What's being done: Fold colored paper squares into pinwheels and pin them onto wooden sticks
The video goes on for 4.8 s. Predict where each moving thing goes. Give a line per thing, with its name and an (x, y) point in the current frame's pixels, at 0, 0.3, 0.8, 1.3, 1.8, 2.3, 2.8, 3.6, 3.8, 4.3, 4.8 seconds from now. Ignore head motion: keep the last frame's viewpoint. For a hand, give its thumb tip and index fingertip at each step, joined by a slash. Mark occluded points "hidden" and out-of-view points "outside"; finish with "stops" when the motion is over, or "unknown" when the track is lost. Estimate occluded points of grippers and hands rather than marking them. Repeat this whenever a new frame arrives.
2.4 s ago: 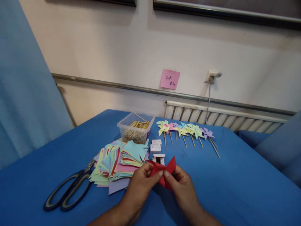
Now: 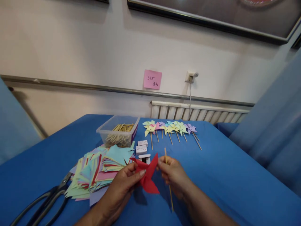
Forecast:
red paper pinwheel: (147, 173) (147, 175) (148, 181) (148, 172) (146, 176) (144, 176) (141, 174) (143, 173) (143, 172) (143, 172) (149, 163)
wooden stick: (169, 180) (160, 188) (161, 186) (157, 174) (154, 176) (154, 177) (149, 180) (150, 208) (150, 209) (149, 209) (153, 200)
left hand: (146, 171)/(149, 167) (145, 173)/(148, 168) (148, 175)/(150, 171) (149, 177)/(151, 175) (151, 176)/(150, 175) (148, 175)/(146, 176) (144, 172)/(143, 174) (146, 175)/(142, 178) (147, 175)/(142, 177) (147, 175)/(142, 176) (150, 166)/(148, 167)
right hand: (159, 159)/(158, 163) (147, 173)/(148, 172) (148, 173)/(149, 177) (155, 174)/(153, 178) (154, 176)/(151, 180) (151, 178)/(148, 183) (148, 179)/(146, 191) (144, 181)/(143, 191) (143, 181)/(143, 192) (142, 182)/(144, 192) (149, 171)/(149, 180)

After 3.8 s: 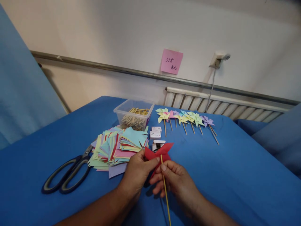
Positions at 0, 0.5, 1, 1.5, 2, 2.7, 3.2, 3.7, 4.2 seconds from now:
red paper pinwheel: (159, 155) (159, 155) (164, 147) (175, 133) (173, 134) stops
wooden stick: (166, 190) (165, 190) (168, 183) (179, 161) (178, 163) (180, 165) stops
left hand: (162, 158)/(157, 159) (163, 158)/(157, 159) (166, 150)/(163, 150) (176, 136)/(172, 137) (175, 137)/(171, 138) stops
right hand: (160, 164)/(158, 173) (159, 164)/(159, 173) (165, 155)/(164, 163) (179, 138)/(173, 143) (178, 140)/(172, 146) (178, 142)/(174, 147) (179, 142)/(175, 146) stops

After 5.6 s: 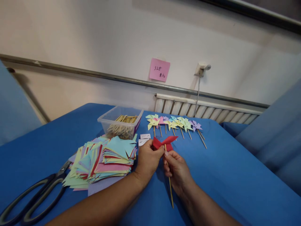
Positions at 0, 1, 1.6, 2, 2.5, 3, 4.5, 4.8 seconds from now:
red paper pinwheel: (165, 144) (165, 143) (165, 142) (165, 143) (165, 144) (160, 137) (165, 136) (161, 140)
wooden stick: (169, 176) (170, 176) (171, 174) (172, 176) (172, 176) (167, 163) (166, 167) (164, 171)
left hand: (164, 146)/(161, 149) (166, 146)/(163, 148) (167, 146)/(164, 148) (167, 145)/(165, 144) (167, 146)/(165, 145) (161, 137)/(159, 141) (159, 132)/(153, 130) (162, 137)/(158, 136)
right hand: (166, 152)/(167, 159) (167, 152)/(168, 159) (169, 147)/(166, 155) (169, 148)/(166, 158) (168, 148)/(166, 157) (164, 153)/(166, 160) (166, 152)/(164, 156) (162, 153)/(161, 159)

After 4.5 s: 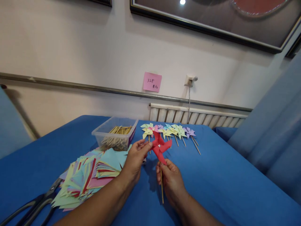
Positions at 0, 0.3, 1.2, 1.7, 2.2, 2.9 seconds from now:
red paper pinwheel: (159, 146) (156, 150) (141, 135) (154, 130) (162, 132) (160, 133)
wooden stick: (161, 178) (159, 181) (147, 161) (158, 148) (165, 144) (163, 144)
left hand: (153, 143)/(148, 140) (156, 147)/(153, 146) (143, 136)/(140, 136) (146, 142)/(143, 140) (147, 176)/(148, 176) (150, 185)/(154, 185)
right hand: (160, 162)/(159, 166) (157, 163)/(156, 169) (146, 171)/(150, 175) (160, 159)/(162, 169) (167, 148)/(168, 154) (166, 151)/(167, 154)

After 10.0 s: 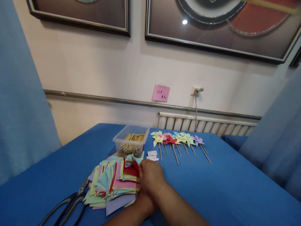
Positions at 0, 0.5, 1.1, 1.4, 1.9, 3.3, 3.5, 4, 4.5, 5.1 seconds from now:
light blue paper square: (137, 160) (155, 149) (167, 168) (168, 170) (165, 170) (162, 173) (163, 173) (163, 174) (164, 173) (168, 180)
right hand: (143, 169)/(141, 171) (162, 152)/(159, 156) (177, 165)/(173, 167) (174, 169)/(170, 167) (171, 171)/(168, 168) (166, 177)/(168, 183) (166, 176)/(169, 183) (167, 177)/(169, 183) (172, 171)/(175, 166) (167, 176)/(170, 171)

